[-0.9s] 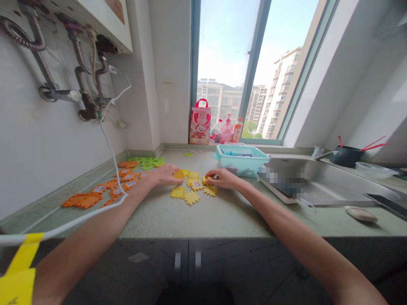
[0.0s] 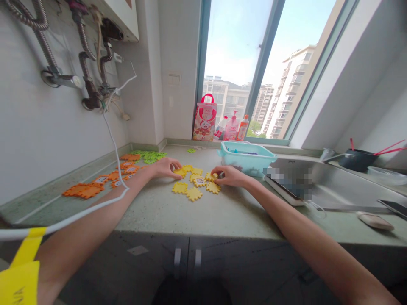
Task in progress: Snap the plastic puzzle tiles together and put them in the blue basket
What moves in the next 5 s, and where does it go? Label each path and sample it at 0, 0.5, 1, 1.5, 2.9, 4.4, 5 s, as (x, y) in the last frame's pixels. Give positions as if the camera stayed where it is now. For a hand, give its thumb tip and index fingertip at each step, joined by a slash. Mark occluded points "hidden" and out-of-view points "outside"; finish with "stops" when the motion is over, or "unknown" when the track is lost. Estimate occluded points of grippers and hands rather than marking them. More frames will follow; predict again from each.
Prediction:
stack of yellow puzzle tiles: (181, 173) (181, 183) (182, 183) (195, 191) stops
pair of yellow puzzle tiles: (211, 177) (211, 177) (215, 185) (222, 157) hidden hidden hidden
bunch of yellow puzzle tiles: (198, 180) (198, 180) (198, 180) (198, 180) (199, 178) (204, 172) (203, 174)
left hand: (181, 179)/(180, 170) (178, 186)/(179, 182) (179, 191)/(181, 182) (194, 202)/(197, 188) (186, 176)/(190, 171) (198, 174)/(199, 172) (201, 181)/(200, 163)
right hand: (214, 181)/(211, 176) (216, 182)/(212, 177) (217, 192)/(214, 185) (224, 164)/(222, 156) (208, 184)/(203, 182) (209, 177)/(207, 170) (204, 173)/(203, 169)

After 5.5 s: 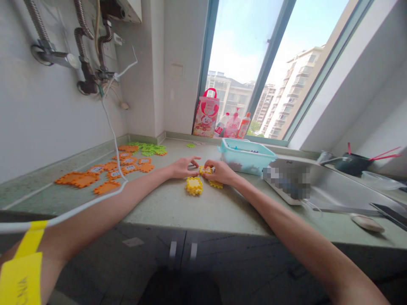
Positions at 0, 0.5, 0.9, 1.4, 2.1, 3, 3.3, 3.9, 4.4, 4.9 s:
stack of yellow puzzle tiles: (194, 186) (194, 186) (194, 186) (194, 186) (194, 186) (194, 186) (195, 187) (225, 155) hidden hidden
bunch of yellow puzzle tiles: (206, 171) (224, 158) (216, 181) (233, 149) hidden hidden hidden hidden hidden hidden
yellow puzzle tile: (216, 184) (216, 184) (216, 185) (232, 152) hidden hidden hidden hidden hidden hidden
left hand: (198, 175)/(201, 160) (194, 168)/(197, 159) (193, 170)/(196, 164) (193, 170)/(196, 164) (193, 169)/(196, 168) unknown
right hand: (205, 174)/(205, 169) (220, 164)/(223, 159) (216, 190)/(215, 181) (232, 155)/(235, 148) (255, 147)/(258, 154) (196, 196)/(190, 163) (192, 196)/(182, 182) (221, 157)/(214, 148) (245, 145)/(247, 146) (243, 147)/(246, 153)

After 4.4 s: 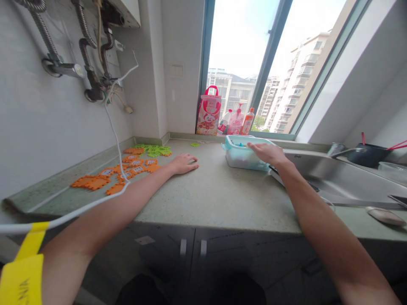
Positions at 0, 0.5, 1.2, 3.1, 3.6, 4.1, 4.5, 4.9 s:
pile of orange puzzle tiles: (116, 174) (116, 174) (116, 174) hidden hidden (121, 180) (150, 181) (178, 175)
left hand: (198, 166)/(197, 162) (198, 166)/(197, 162) (195, 163)/(189, 158) unknown
right hand: (250, 141)/(253, 142) (248, 144)/(252, 150) (228, 154)/(220, 152) (225, 161)/(218, 159) (230, 162)/(224, 161) (227, 166)/(221, 165) (217, 171)/(211, 170) (212, 176)/(209, 172)

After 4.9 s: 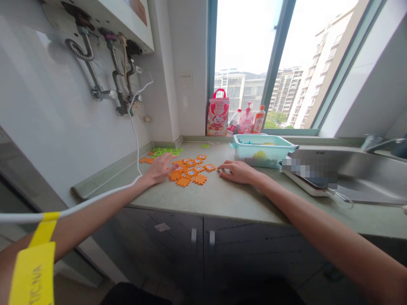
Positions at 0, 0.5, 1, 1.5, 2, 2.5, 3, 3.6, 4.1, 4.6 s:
pile of orange puzzle tiles: (189, 171) (198, 174) stops
orange puzzle tiles with picture: (209, 168) (209, 168) (214, 166) (214, 165) (222, 166) (217, 162) (217, 168) (218, 166) (219, 165) (215, 169)
plain orange puzzle tiles: (147, 160) (153, 161) (164, 166) (184, 163) (186, 161) (181, 159) (185, 166) (185, 164) (193, 163) (191, 164)
left hand: (179, 164)/(177, 157) (159, 158)/(154, 159) (163, 174)/(165, 167) (191, 162)/(194, 159) (185, 158)/(187, 160) (181, 163)/(182, 156) (185, 173)/(186, 167) (182, 169)/(188, 162) (191, 169)/(195, 163) (192, 170)/(193, 163)
right hand: (220, 173)/(218, 170) (220, 173)/(217, 169) (214, 171)/(213, 160) (210, 168)/(208, 165) (225, 167)/(219, 165) (218, 167)/(215, 163) (214, 172)/(214, 171) (217, 171)/(216, 168) (217, 170)/(216, 167) (214, 174)/(211, 169)

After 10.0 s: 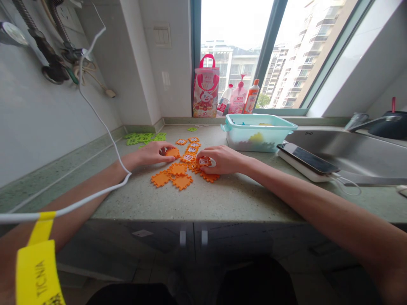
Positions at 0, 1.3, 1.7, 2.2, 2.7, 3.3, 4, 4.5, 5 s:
orange puzzle tiles with picture: (205, 161) (240, 110) (244, 118) hidden hidden hidden hidden hidden hidden
plain orange puzzle tiles: (172, 153) (173, 153) (172, 153) (173, 153) (177, 153) (187, 158) (194, 152) (241, 113) (241, 121)
left hand: (175, 160)/(176, 151) (174, 160)/(176, 151) (174, 160)/(176, 151) (173, 160)/(176, 151) (178, 161)/(182, 149) (187, 165)/(192, 158) (188, 163)/(190, 150) (181, 159)/(181, 157) (180, 160)/(181, 158)
right hand: (203, 168)/(198, 162) (237, 119)/(236, 106) (241, 120)/(244, 118) (237, 120)/(239, 117) (203, 151)/(193, 142) (195, 159)/(189, 159) (203, 150)/(196, 151) (246, 115)/(242, 111) (243, 123)/(241, 119)

